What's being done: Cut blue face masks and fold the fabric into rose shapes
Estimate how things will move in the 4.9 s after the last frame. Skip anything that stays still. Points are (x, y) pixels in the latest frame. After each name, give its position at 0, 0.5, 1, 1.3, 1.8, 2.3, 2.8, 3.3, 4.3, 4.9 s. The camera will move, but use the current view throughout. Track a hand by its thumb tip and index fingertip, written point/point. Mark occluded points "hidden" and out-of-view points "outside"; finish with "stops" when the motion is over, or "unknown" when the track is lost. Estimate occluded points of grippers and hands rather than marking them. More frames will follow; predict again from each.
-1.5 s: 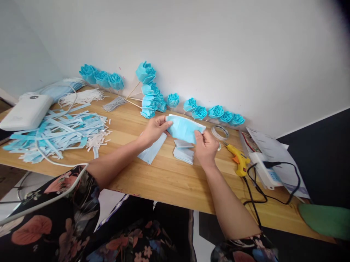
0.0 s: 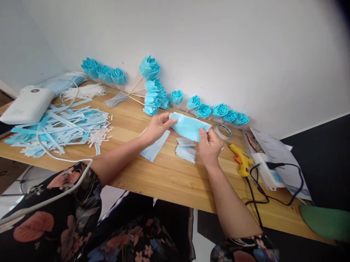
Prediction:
right hand: (200, 130)/(203, 141) (200, 130)/(202, 140) (194, 132)/(196, 141) (195, 132)/(198, 141) (200, 130)/(204, 141) (198, 130)/(200, 141) (193, 132)/(196, 142) (200, 129)/(199, 138) (193, 132)/(197, 143) (202, 128)/(202, 139)

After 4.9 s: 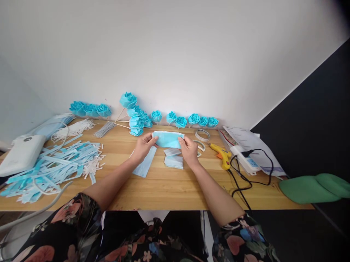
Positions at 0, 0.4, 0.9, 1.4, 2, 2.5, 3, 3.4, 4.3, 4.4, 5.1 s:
light blue face mask fabric piece: (168, 140) (168, 139) (168, 140) (167, 149) (167, 140) (166, 148) (166, 142) stops
left hand: (160, 137)/(159, 138) (159, 136)/(156, 140) (158, 136)/(156, 142) (166, 144)/(162, 151) (157, 135)/(156, 140) (165, 144)/(162, 148) (158, 136)/(155, 142) (159, 137)/(157, 143) (158, 136)/(155, 142) (158, 136)/(155, 142) (162, 140)/(160, 139)
right hand: (179, 138)/(183, 146) (179, 138)/(184, 147) (180, 138)/(185, 147) (172, 144)/(171, 150) (178, 140)/(178, 146) (171, 145)/(172, 152) (176, 141)/(177, 148) (175, 142)/(179, 151) stops

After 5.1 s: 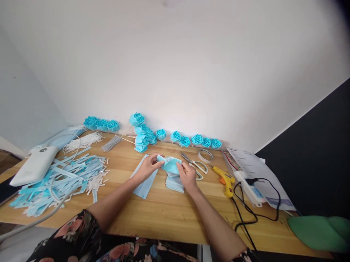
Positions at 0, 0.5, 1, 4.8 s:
light blue face mask fabric piece: (170, 164) (164, 163) (165, 159) (156, 167)
left hand: (165, 162)/(163, 159) (162, 159)/(158, 163) (159, 154)/(155, 158) unknown
right hand: (178, 163)/(182, 173) (169, 165)/(171, 172) (176, 157)/(179, 166) (166, 165)/(170, 173)

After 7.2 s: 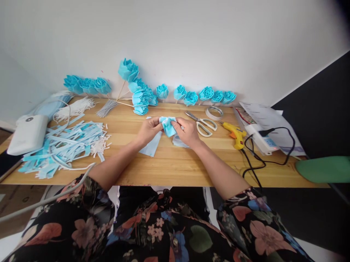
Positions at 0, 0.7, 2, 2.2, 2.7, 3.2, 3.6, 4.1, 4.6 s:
light blue face mask fabric piece: (168, 125) (166, 117) (166, 118) (167, 121) (167, 118) (167, 119) (167, 125) (166, 119) (166, 124)
left hand: (169, 123)/(166, 126) (159, 114)/(155, 115) (159, 114)/(160, 115) (162, 116)/(163, 117) (161, 116)/(160, 118) (160, 115)/(161, 116) (168, 123)/(167, 125) (160, 115)/(160, 115) (166, 120)/(164, 121)
right hand: (172, 122)/(176, 128) (179, 116)/(186, 125) (179, 116)/(184, 125) (176, 118)/(182, 127) (178, 117)/(183, 126) (178, 117)/(184, 127) (171, 124)/(175, 131) (179, 117)/(183, 126) (172, 123)/(177, 130)

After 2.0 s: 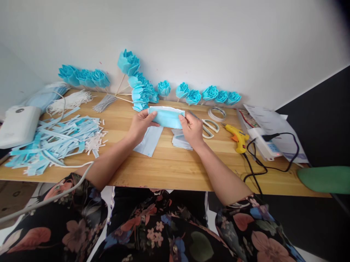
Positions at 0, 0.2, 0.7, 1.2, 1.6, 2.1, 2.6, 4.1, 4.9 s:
left hand: (160, 112)/(160, 113) (163, 115)/(163, 116) (161, 114)/(160, 116) (161, 113)/(161, 114) (169, 122)/(167, 124) (160, 113)/(160, 113) (167, 119)/(165, 120) (163, 114)/(162, 117) (168, 120)/(166, 123)
right hand: (180, 115)/(185, 125) (177, 118)/(183, 127) (179, 116)/(184, 126) (179, 117)/(185, 127) (172, 123)/(176, 130) (180, 116)/(184, 126) (173, 122)/(177, 130) (182, 115)/(186, 125) (173, 122)/(177, 130)

